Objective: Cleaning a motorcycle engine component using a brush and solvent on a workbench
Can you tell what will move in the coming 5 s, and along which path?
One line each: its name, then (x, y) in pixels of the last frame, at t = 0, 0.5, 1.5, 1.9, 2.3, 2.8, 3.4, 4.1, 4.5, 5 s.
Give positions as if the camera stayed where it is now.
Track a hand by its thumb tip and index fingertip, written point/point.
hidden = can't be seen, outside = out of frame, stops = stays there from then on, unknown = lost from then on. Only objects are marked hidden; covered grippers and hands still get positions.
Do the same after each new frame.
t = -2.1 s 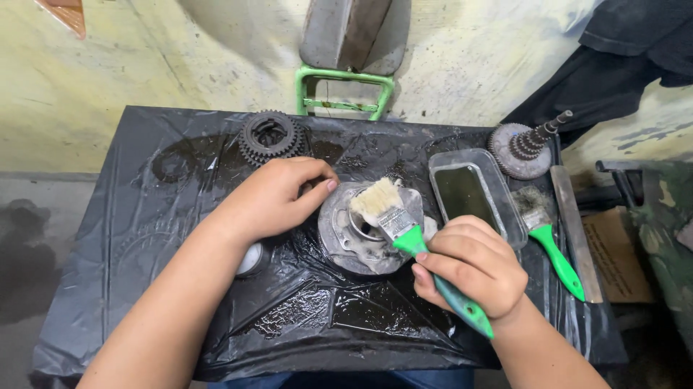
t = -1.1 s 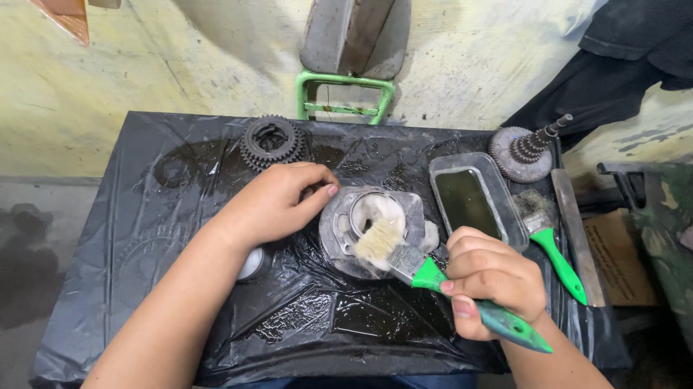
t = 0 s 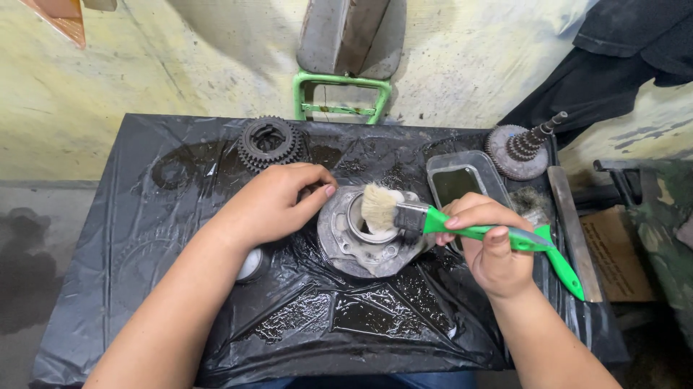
green-handled paintbrush with pale bristles: (446, 223) (473, 227) (474, 207) (462, 209) (458, 212) (468, 212) (488, 189) (467, 204) (476, 194) (446, 203)
right hand: (504, 226)/(451, 227) (552, 215)/(477, 232) (537, 198)/(481, 202) (487, 209)/(462, 205) (484, 204)/(459, 209) (488, 198)/(470, 206) (555, 172)/(507, 187) (507, 180)/(474, 199) (526, 174)/(485, 188) (476, 211)/(444, 207)

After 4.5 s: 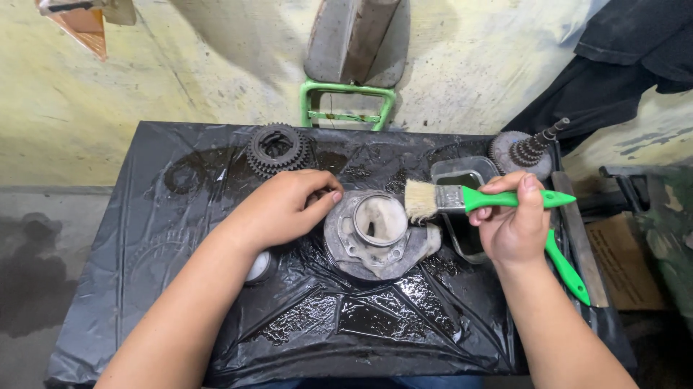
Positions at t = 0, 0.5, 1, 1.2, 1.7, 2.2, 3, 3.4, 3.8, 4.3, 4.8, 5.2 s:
green-handled paintbrush with pale bristles: (481, 199) (451, 207) (466, 203) (474, 207) (485, 222) (482, 219) (476, 219) (463, 250) (463, 265) (453, 228) (454, 258) (470, 217)
right hand: (530, 178)/(489, 193) (480, 215)/(449, 211) (514, 196)/(466, 202) (523, 196)/(474, 204) (546, 193)/(485, 217) (496, 203)/(481, 214) (486, 198)/(465, 215) (465, 227)/(448, 248) (462, 253)/(450, 263) (455, 220)/(455, 233) (458, 236)/(439, 255) (478, 191)/(455, 204)

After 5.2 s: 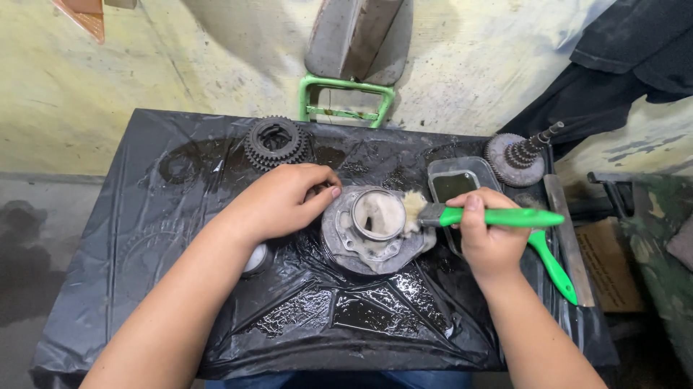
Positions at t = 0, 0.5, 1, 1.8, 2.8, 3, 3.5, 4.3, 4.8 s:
green-handled paintbrush with pale bristles: (466, 216) (464, 217) (450, 256) (459, 255) (446, 209) (456, 214) (471, 205) stops
right hand: (475, 191)/(451, 203) (473, 193)/(449, 205) (449, 231)/(430, 253) (467, 234)/(443, 252) (444, 201)/(437, 195) (459, 199)/(443, 203) (481, 182)/(455, 202) (486, 180)/(461, 200) (477, 176)/(462, 197)

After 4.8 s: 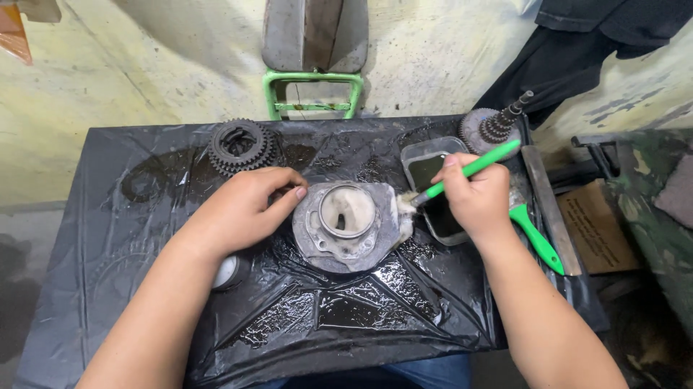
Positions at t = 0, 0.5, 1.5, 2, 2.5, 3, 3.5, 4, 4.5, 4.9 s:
green-handled paintbrush with pale bristles: (446, 184) (453, 180) (449, 206) (448, 191) (433, 223) (434, 209) (420, 260) (434, 236) (372, 289) (419, 269)
right hand: (447, 155)/(435, 179) (457, 149)/(438, 173) (441, 176)/(432, 205) (452, 163)/(432, 182) (432, 210)/(418, 220) (432, 188)/(417, 201) (415, 245)/(401, 257) (438, 211)/(430, 236) (358, 292)/(354, 281) (420, 256)/(404, 263)

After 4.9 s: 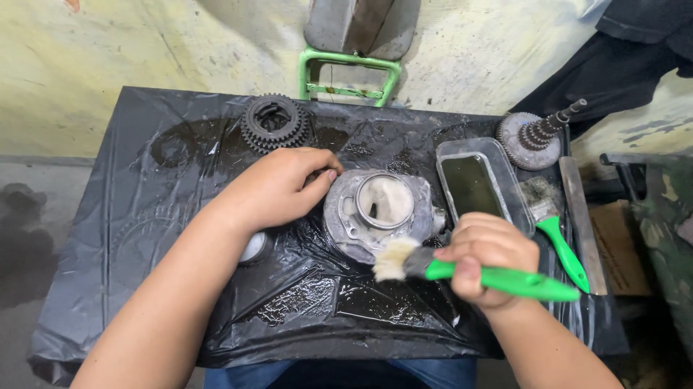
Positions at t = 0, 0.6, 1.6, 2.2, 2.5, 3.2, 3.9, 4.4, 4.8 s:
green-handled paintbrush with pale bristles: (455, 270) (464, 200) (473, 208) (480, 213) (486, 200) (466, 199) (491, 194) (468, 201) (487, 197)
right hand: (461, 257)/(437, 261) (467, 184)/(453, 189) (478, 191)/(453, 197) (491, 188)/(461, 209) (500, 177)/(470, 194) (476, 194)/(456, 181) (505, 186)/(483, 179) (472, 209)/(462, 192) (492, 195)/(480, 185)

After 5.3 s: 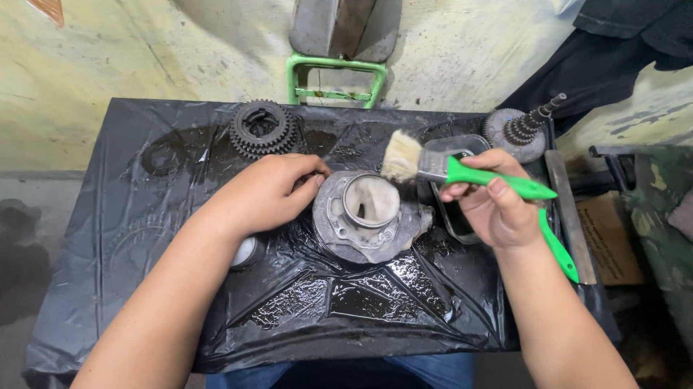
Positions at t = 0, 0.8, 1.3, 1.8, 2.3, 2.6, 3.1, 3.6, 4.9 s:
green-handled paintbrush with pale bristles: (461, 173) (456, 187) (466, 175) (453, 182) (461, 181) (463, 182) (452, 172) (444, 184) (475, 204)
right hand: (491, 183)/(470, 160) (483, 167)/(458, 175) (497, 156)/(473, 163) (489, 174)/(460, 172) (485, 168)/(469, 177) (484, 167)/(470, 179) (480, 179)/(464, 169) (461, 199)/(462, 183) (522, 193)/(508, 227)

